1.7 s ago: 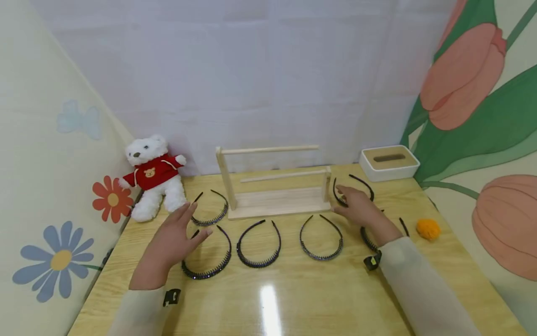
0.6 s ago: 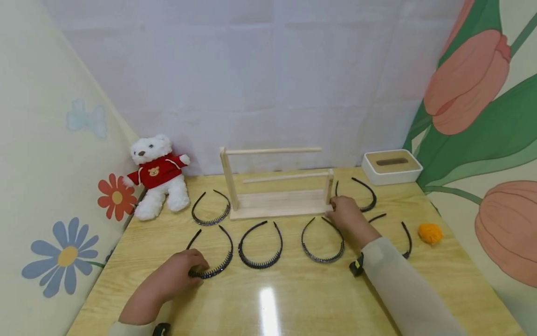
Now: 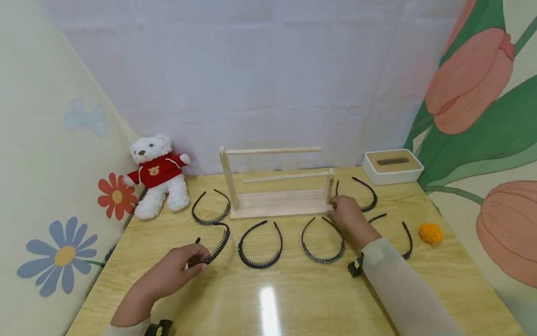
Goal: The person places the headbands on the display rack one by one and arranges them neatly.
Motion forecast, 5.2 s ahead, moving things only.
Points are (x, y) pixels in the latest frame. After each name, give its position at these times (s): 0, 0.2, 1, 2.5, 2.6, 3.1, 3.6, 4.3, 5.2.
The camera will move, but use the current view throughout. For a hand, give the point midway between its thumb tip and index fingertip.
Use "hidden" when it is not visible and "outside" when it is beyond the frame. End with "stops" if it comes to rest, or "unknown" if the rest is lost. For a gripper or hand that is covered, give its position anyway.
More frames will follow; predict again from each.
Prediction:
dark beaded toothed headband: (218, 249) (210, 236) (188, 177) (242, 164) stops
left hand: (193, 263) (194, 243) (173, 178) (223, 162) (223, 162) (225, 162) (226, 162) (223, 164) (195, 223)

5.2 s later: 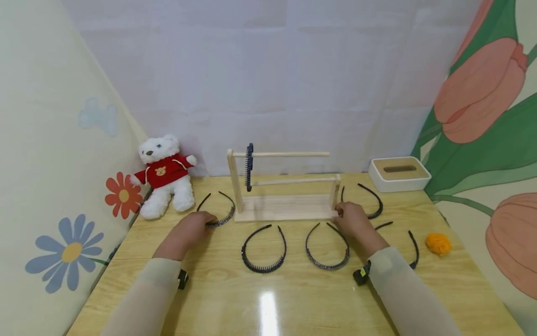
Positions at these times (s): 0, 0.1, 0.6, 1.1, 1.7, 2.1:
blue rhinestone headband: (221, 222) (221, 222) (222, 204) (205, 207) (188, 162) (208, 136)
left hand: (199, 224) (198, 226) (201, 216) (192, 200) (174, 159) (190, 133)

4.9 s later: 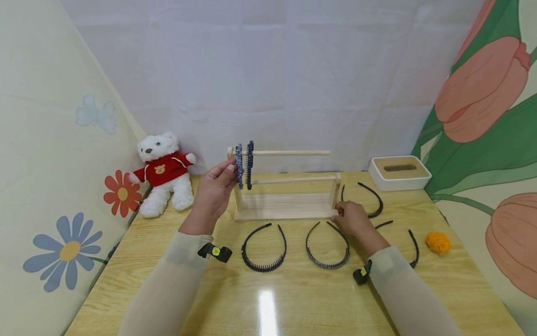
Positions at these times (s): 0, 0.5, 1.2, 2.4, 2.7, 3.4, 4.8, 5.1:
dark navy toothed headband: (263, 268) (263, 268) (263, 268) (263, 268) (263, 268) (264, 268) (365, 154) (357, 150)
left hand: (218, 162) (213, 186) (223, 212) stops
right hand: (315, 214) (315, 213) (315, 213) (316, 215) (301, 221) (261, 264) (349, 165) (341, 160)

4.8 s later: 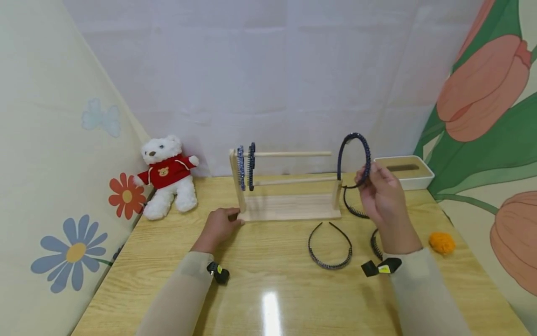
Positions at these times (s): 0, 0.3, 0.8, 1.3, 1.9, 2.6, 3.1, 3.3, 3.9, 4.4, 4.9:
dark navy toothed headband: (366, 154) (358, 150) (340, 160) (317, 166) (292, 167) (265, 166) stops
right hand: (350, 165) (342, 160) (325, 168) (301, 173) (276, 174) (251, 172) (249, 172) (250, 172) (251, 172) (287, 199) (325, 258)

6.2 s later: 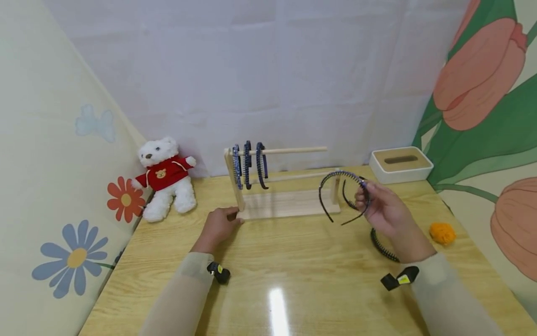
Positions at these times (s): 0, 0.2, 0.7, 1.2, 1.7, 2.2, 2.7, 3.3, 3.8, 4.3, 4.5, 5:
silvery rhinestone headband: (346, 175) (368, 152) (358, 139) (340, 152) (317, 158) (293, 160) (283, 162) (278, 161) stops
right hand: (347, 185) (363, 165) (344, 146) (326, 158) (302, 161) (276, 163) (267, 165) (261, 166) stops

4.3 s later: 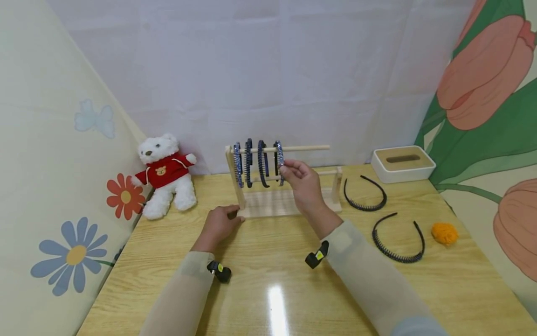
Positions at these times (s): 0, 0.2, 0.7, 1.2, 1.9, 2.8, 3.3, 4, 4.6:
black toothed headband: (399, 258) (399, 258) (399, 258) (399, 258) (399, 258) (373, 258) (372, 194) (365, 141) (336, 155)
right hand: (264, 166) (264, 166) (264, 166) (284, 179) (367, 235) (361, 262) (361, 200) (349, 141) (321, 153)

